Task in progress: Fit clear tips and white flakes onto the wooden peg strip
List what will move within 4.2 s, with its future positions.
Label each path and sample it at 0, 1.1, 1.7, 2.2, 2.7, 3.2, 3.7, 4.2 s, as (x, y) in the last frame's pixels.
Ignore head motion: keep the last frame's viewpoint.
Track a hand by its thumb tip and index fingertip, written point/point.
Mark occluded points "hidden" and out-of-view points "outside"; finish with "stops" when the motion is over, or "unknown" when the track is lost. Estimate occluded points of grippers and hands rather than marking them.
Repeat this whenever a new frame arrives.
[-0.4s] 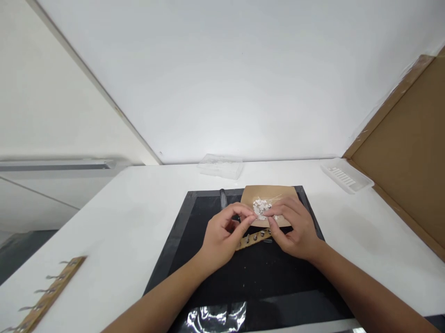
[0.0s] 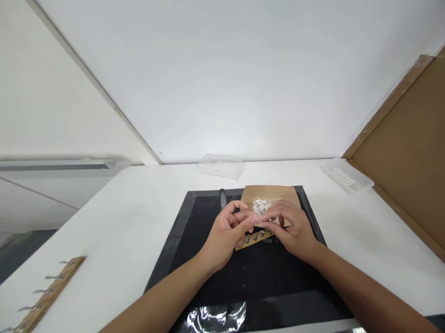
black nail file: (224, 203) (224, 203) (224, 203) (223, 212) (248, 192) (256, 205) stops
clear nail tip: (258, 221) (269, 202) (272, 198) (271, 200) (272, 202) (265, 201) (269, 199) (265, 200)
left hand: (258, 216)/(248, 212) (213, 203)/(204, 209) (223, 213)/(214, 227) (219, 217)/(217, 220) (236, 199)/(242, 195) (253, 212)/(256, 206) stops
right hand: (261, 222)/(262, 223) (273, 205)/(270, 208) (276, 201)/(273, 204) (275, 201)/(275, 206) (274, 203)/(274, 209) (268, 204)/(271, 211) (273, 198)/(275, 208) (268, 201)/(270, 210)

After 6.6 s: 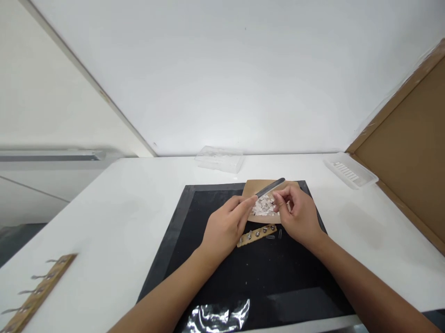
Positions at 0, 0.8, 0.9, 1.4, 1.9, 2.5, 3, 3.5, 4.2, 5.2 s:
black nail file: (263, 192) (263, 199) (262, 200) (261, 198) (260, 201) (260, 200) (260, 197) (263, 199) (261, 198) (230, 198)
clear nail tip: (273, 193) (271, 194) (266, 198) (265, 196) (270, 192) (268, 192) (264, 194) (259, 204) (266, 193) (270, 200)
left hand: (250, 207)/(258, 199) (253, 209)/(265, 199) (252, 207)/(263, 199) (252, 206)/(263, 198) (253, 207)/(263, 197) (252, 207)/(263, 198) (252, 206)/(262, 198) (252, 207)/(263, 198) (252, 207)/(263, 198) (231, 198)/(227, 207)
right hand: (274, 195)/(278, 202) (274, 195)/(275, 202) (271, 197)/(272, 205) (269, 195)/(272, 204) (272, 192)/(276, 201) (270, 194)/(273, 204) (267, 196)/(270, 206) (265, 200)/(268, 211) (268, 196)/(272, 206) (273, 201)/(276, 207)

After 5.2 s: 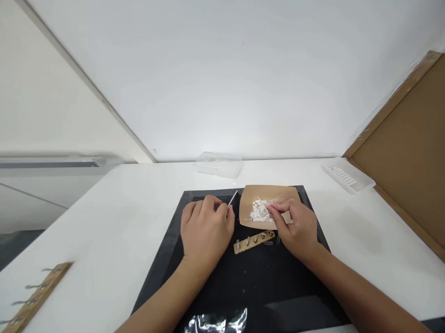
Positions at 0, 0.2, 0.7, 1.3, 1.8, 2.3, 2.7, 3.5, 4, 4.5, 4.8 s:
clear nail tip: (267, 206) (263, 213) (263, 224) (262, 224) (260, 224) (257, 235) stops
left hand: (230, 203)/(225, 213) (243, 209)/(244, 213) (259, 226)/(265, 223) (262, 226)/(266, 233) (260, 224)/(260, 235) (247, 222)/(247, 228) (245, 222)/(244, 230) (245, 223)/(245, 231) (245, 223)/(245, 230) (246, 223)/(245, 231) (245, 222)/(242, 232)
right hand: (271, 207)/(274, 213) (267, 212)/(272, 219) (266, 231)/(271, 244) (265, 228)/(267, 228) (260, 230)/(262, 225) (250, 247)/(256, 230) (247, 244)/(264, 239) (246, 244)/(264, 239) (247, 241)/(263, 240) (245, 250)/(260, 237) (248, 247)/(261, 245)

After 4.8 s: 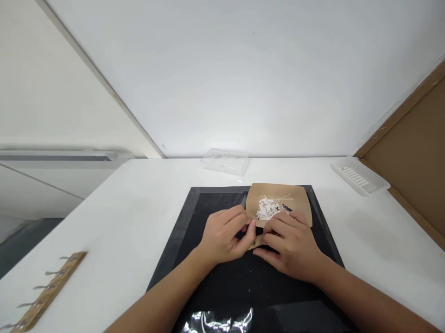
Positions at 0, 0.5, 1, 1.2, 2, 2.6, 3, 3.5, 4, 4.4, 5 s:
right hand: (255, 246)/(268, 245) (256, 241)/(268, 245) (260, 238)/(265, 246) (261, 239)/(267, 248) (260, 240)/(270, 243) (258, 240)/(268, 242) (262, 238)/(265, 243) (260, 242)/(262, 236) (248, 247)/(257, 232) (248, 246)/(260, 237) (250, 245)/(260, 239)

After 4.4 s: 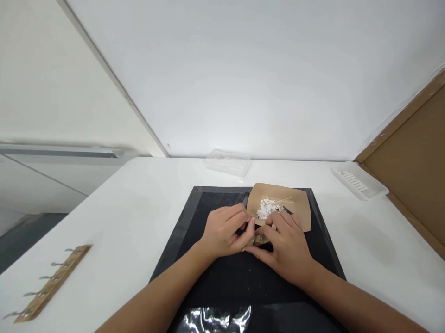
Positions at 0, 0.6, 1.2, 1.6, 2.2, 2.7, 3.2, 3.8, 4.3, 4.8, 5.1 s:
right hand: (248, 245)/(260, 236) (250, 244)/(260, 239) (253, 243)/(257, 238) (253, 245)/(256, 238) (244, 251)/(251, 236) (240, 252)/(249, 237) (241, 252)/(250, 240) (273, 245)/(281, 250) (284, 242)/(287, 249) (277, 247)/(282, 251) (280, 243)/(281, 246)

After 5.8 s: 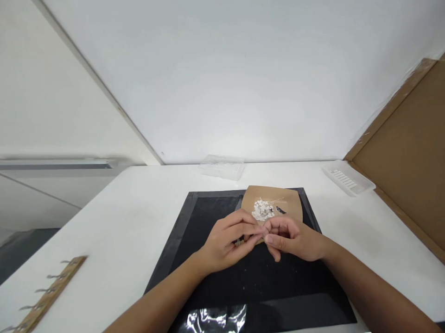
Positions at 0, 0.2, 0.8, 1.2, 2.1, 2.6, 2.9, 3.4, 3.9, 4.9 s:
black nail file: (238, 203) (238, 203) (238, 203) (238, 203) (238, 203) (238, 203) (228, 222) (225, 202) (241, 198) (260, 211)
clear nail tip: (265, 232) (265, 232) (261, 224) (258, 223) (266, 216) (272, 206) (276, 203) (279, 202) (277, 202) (269, 204)
left hand: (257, 233)/(266, 229) (256, 235)/(264, 233) (253, 227)/(258, 226) (255, 226)/(261, 225) (221, 200)/(218, 208) (232, 227)/(224, 223) (227, 222)/(225, 222) (223, 203)/(220, 207) (239, 205)/(241, 211) (255, 217)/(250, 231)
right hand: (265, 241)/(267, 245) (264, 242)/(266, 246) (261, 237)/(262, 226) (260, 227)/(262, 227) (270, 216)/(273, 222) (277, 206)/(279, 214) (279, 204)/(282, 211) (282, 201)/(284, 208) (280, 203)/(282, 210) (272, 205)/(273, 214)

